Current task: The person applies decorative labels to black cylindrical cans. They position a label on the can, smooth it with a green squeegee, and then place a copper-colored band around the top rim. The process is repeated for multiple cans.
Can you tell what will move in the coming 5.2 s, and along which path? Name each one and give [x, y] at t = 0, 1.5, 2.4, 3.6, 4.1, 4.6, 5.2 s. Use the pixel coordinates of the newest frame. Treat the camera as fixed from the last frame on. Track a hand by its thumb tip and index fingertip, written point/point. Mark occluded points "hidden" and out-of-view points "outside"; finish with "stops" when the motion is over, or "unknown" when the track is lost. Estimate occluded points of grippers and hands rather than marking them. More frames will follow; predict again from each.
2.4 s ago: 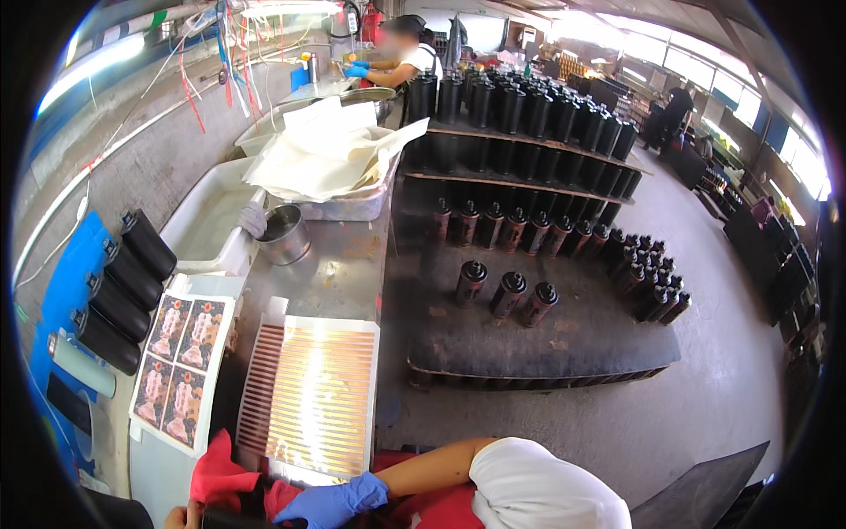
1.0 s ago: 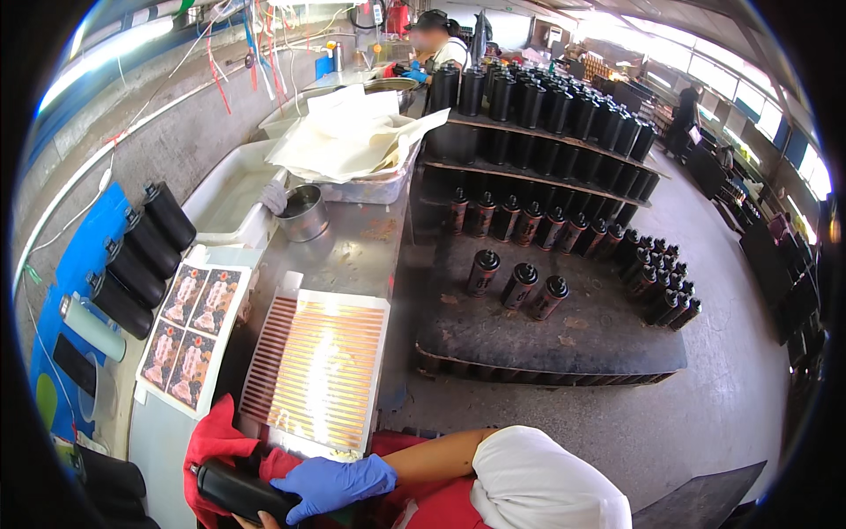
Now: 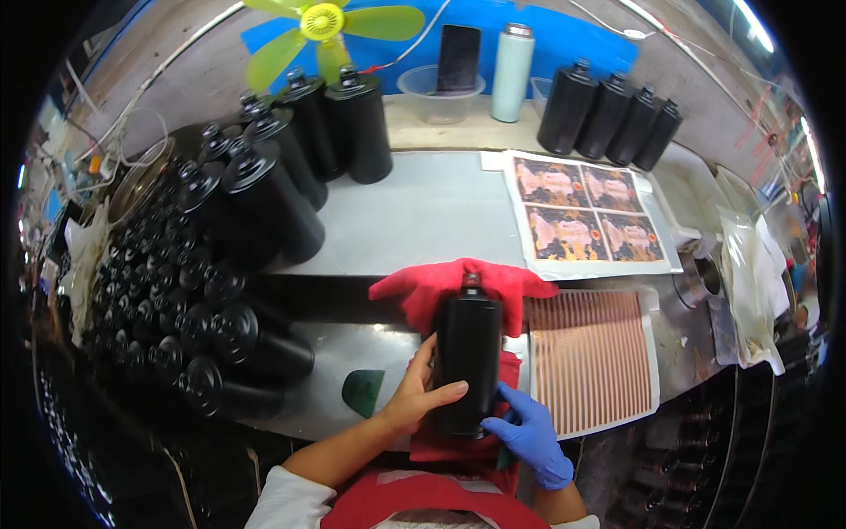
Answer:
decorative printed label: [632, 238] [624, 239] [480, 446] [464, 375] [468, 371] [465, 367] [468, 375]
green squeegee: [506, 447] [638, 293] [559, 449] [524, 371] [521, 412] [517, 449] [521, 454]
left hand: [464, 388]/[447, 333] [470, 390]/[430, 330] [442, 412]/[439, 404] [433, 322]/[431, 329] [481, 403]/[453, 337] [485, 405]/[474, 339] [480, 411]/[471, 345]
right hand: [482, 426]/[494, 384] [647, 246]/[651, 239] [515, 403]/[517, 390] [494, 322]/[494, 324] [494, 391]/[497, 386] [483, 414]/[485, 416] [485, 422]/[490, 422]

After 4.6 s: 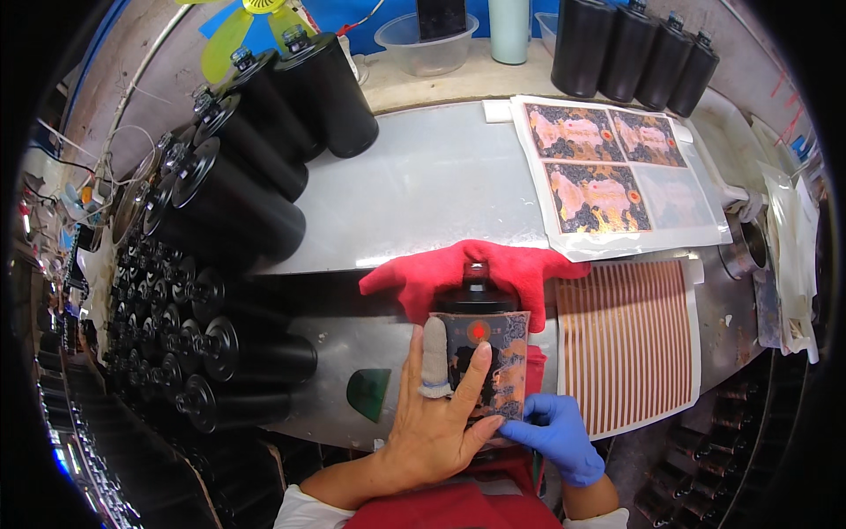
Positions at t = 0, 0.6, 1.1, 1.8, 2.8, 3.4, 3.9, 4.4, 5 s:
green squeegee: [537, 466] [540, 475] [542, 483] [545, 484] [550, 484] [553, 474] [547, 461] [546, 446] [553, 456]
left hand: [500, 421]/[486, 347] [494, 428]/[484, 352] [482, 375]/[487, 312] [444, 436]/[437, 378] [445, 435]/[442, 438] [429, 421]/[429, 412] [446, 426]/[432, 351] [457, 391]/[436, 321] [444, 434]/[427, 360]
right hand: [501, 425]/[504, 424] [502, 435]/[509, 432] [505, 441]/[506, 440] [524, 430]/[520, 434] [520, 433]/[524, 438] [519, 430]/[520, 424] [503, 434]/[507, 380] [509, 420]/[510, 373] [510, 429]/[510, 374]

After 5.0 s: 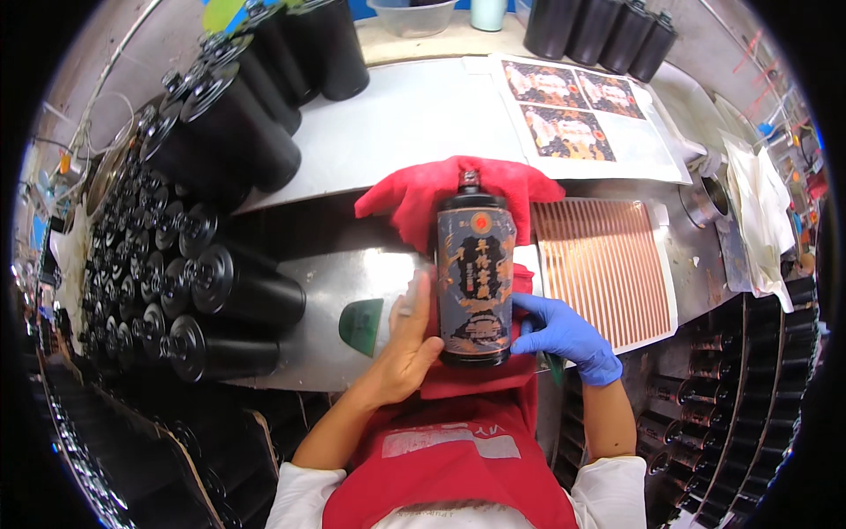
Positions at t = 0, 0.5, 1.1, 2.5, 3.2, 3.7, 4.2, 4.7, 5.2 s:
black cylindrical bottle: [475, 275] [475, 275] [470, 278] [470, 276] [463, 279] [465, 278] [466, 278] [490, 262] [487, 260]
decorative printed label: [475, 280] [472, 283] [467, 286] [465, 285] [456, 289] [458, 287] [455, 292] [480, 279] [480, 279]
green squeegee: [555, 369] [538, 314] [542, 285] [525, 287] [538, 354] [553, 358] [530, 288] [544, 300] [541, 260]
left hand: [450, 344]/[426, 273] [431, 251]/[442, 224] [411, 215]/[452, 215] [492, 290]/[440, 206] [463, 374]/[415, 302] [463, 363]/[428, 293] [457, 369]/[419, 298] [487, 283]/[486, 233] [479, 287]/[480, 233]
right hand: [511, 342]/[502, 293] [513, 243]/[490, 270] [508, 214]/[488, 255] [480, 226]/[481, 247] [485, 316]/[489, 263] [499, 315]/[488, 288] [487, 216]/[489, 229] [559, 254]/[528, 265] [532, 248]/[533, 225]

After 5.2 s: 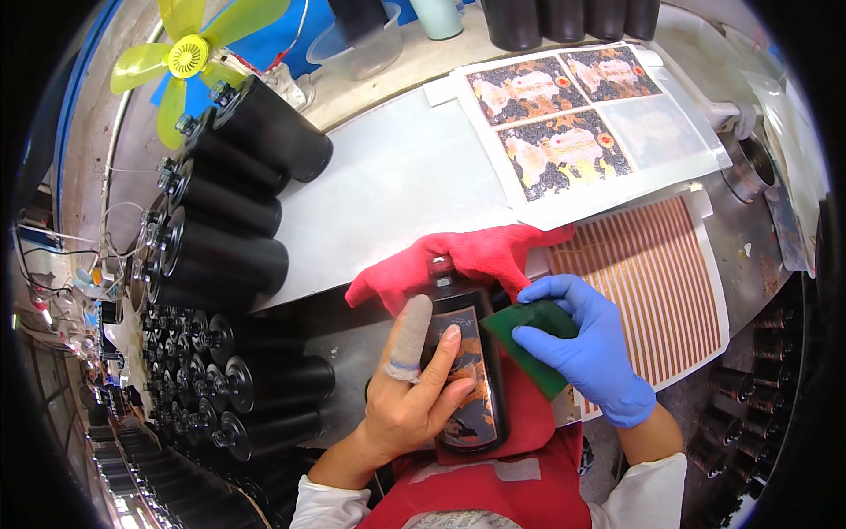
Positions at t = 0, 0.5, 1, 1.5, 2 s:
green squeegee: [534, 344] [537, 341] [525, 331] [550, 316] [565, 333]
left hand: [468, 378]/[455, 330] [467, 379]/[456, 329] [470, 379]/[468, 329] [472, 375]/[477, 325] [491, 379]/[477, 318]
right hand: [520, 334]/[524, 298] [525, 329]/[528, 293] [512, 322]/[513, 286] [551, 302]/[550, 266] [564, 320]/[563, 285]

